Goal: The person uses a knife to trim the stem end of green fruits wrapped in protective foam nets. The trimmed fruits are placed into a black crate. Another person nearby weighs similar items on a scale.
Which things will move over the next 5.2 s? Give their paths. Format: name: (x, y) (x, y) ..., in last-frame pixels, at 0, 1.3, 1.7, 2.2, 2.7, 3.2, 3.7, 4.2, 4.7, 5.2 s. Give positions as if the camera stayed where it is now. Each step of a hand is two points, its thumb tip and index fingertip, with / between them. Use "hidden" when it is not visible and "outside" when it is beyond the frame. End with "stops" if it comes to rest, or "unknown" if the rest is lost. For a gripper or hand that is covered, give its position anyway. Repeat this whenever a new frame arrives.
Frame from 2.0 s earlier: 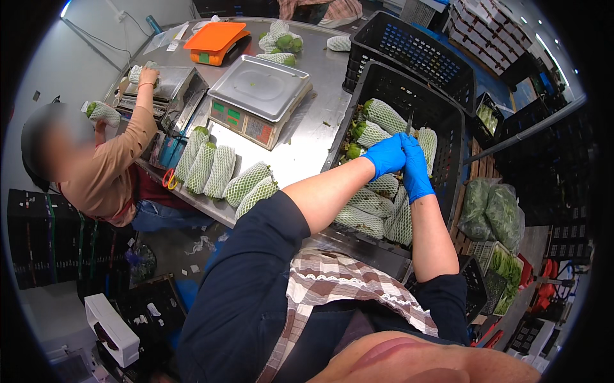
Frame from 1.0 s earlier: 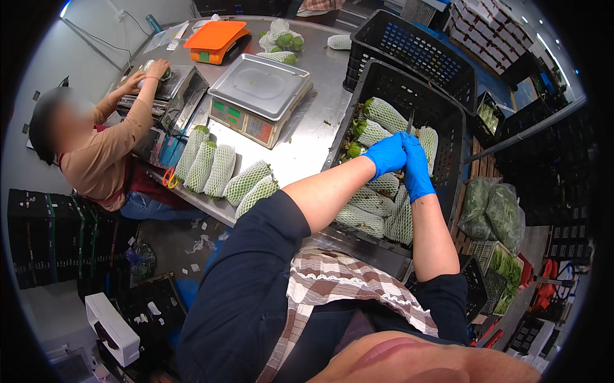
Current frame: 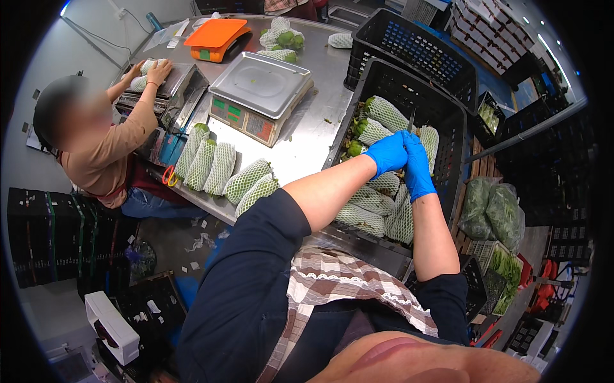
knife with pale handle: (411, 124) (411, 124) (410, 124) (412, 124) (411, 124) (411, 124) (403, 123) (400, 107) (408, 114) (413, 112)
left hand: (404, 152)/(404, 144) (402, 153)/(404, 144) (402, 154)/(403, 144) (405, 153)/(404, 145) (402, 153)/(404, 144) (402, 154)/(404, 144) (399, 151)/(401, 147) (381, 140)/(388, 131) (386, 136)/(391, 129) (396, 132)/(398, 122)
right hand: (405, 132)/(399, 133) (404, 134)/(399, 131) (404, 134)/(399, 131) (404, 134)/(399, 132) (404, 133)/(399, 132) (404, 134)/(399, 131) (394, 135)/(393, 132) (377, 124)/(383, 123) (382, 120)/(391, 119) (388, 120)/(409, 120)

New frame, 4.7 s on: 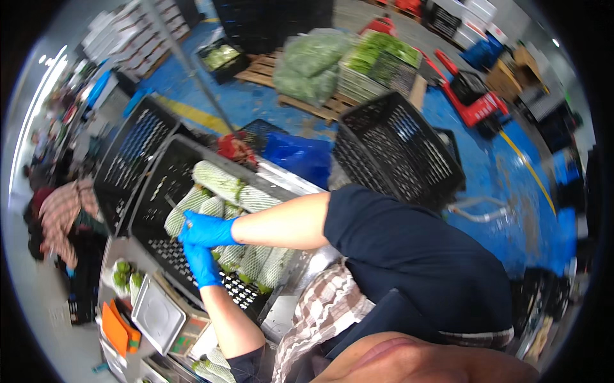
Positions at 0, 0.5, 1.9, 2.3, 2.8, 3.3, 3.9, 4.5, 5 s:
knife with pale handle: (176, 207) (172, 204) (181, 191) (194, 194) (210, 198) (172, 254) (156, 262) (134, 273) (148, 197)
green fruit in white foam net: (207, 214) (207, 214) (207, 214) (207, 214) (211, 222) (245, 262) (214, 249) (181, 232) (191, 230)
left hand: (196, 231)/(192, 222) (190, 227)/(183, 218) (254, 244)/(243, 242) (248, 243)/(235, 239) (212, 232)/(195, 222) (235, 228)/(227, 221) (238, 226)/(220, 215) (224, 232)/(194, 224) (217, 234)/(187, 233)
right hand: (179, 240)/(181, 222) (177, 238)/(182, 204) (176, 205)/(176, 198) (171, 182)/(172, 182) (175, 187)/(173, 184) (194, 253)/(186, 253) (223, 303)/(204, 307) (152, 275)/(133, 264) (181, 215)/(167, 199)

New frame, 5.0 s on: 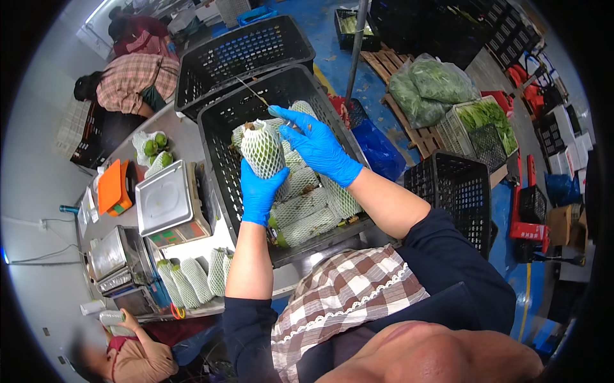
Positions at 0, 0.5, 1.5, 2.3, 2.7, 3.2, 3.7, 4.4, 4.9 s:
knife with pale handle: (259, 98) (273, 106) (270, 109) (266, 118) (258, 150) (274, 112) (277, 112) (256, 146) (263, 144)
green fruit in white foam net: (262, 150) (267, 158) (268, 163) (258, 164) (255, 167) (274, 168) (272, 165) (257, 164) (263, 163)
left hand: (288, 170)/(260, 152) (298, 173)/(275, 148) (295, 171)/(277, 146) (290, 167)/(261, 151) (279, 171)/(249, 153) (298, 177)/(275, 151) (293, 173)/(269, 145) (274, 171)/(246, 154) (278, 172)/(252, 153)
right hand: (279, 133)/(274, 112) (279, 139)/(278, 124) (276, 160)/(275, 114) (278, 152)/(276, 123) (278, 158)/(280, 147) (278, 150)/(277, 136) (274, 160)/(272, 136) (276, 150)/(279, 141) (282, 148)/(289, 145)

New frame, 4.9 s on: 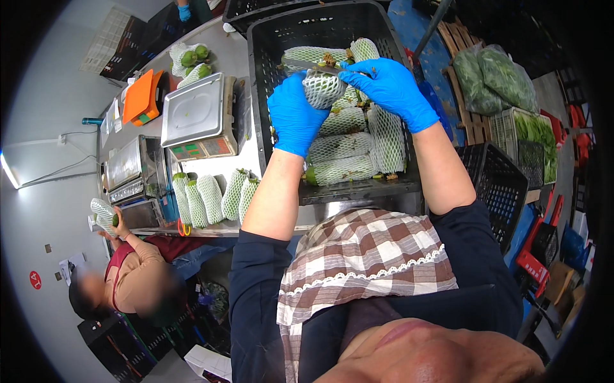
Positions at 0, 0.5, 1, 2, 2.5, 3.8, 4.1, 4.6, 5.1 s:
knife with pale handle: (321, 68) (338, 65) (370, 33) (362, 42) (344, 46) (332, 60) (361, 33) (342, 42) (358, 32)
green fruit in white foam net: (322, 85) (326, 86) (335, 87) (346, 101) (341, 98) (329, 100) (330, 88) (332, 96) (329, 85)
left hand: (329, 102)/(305, 75) (332, 99)/(314, 75) (340, 102)/(327, 77) (356, 127)/(343, 89) (346, 117)/(330, 85) (331, 106)/(327, 83) (331, 99)/(320, 74) (328, 101)/(327, 78) (335, 99)/(321, 72)
right hand: (343, 77)/(349, 77) (352, 70)/(359, 76) (356, 65)/(351, 51) (357, 76)/(358, 79) (349, 75)/(353, 81) (353, 85)/(350, 77) (358, 60)/(365, 55) (343, 77)/(346, 71) (353, 63)/(354, 62)

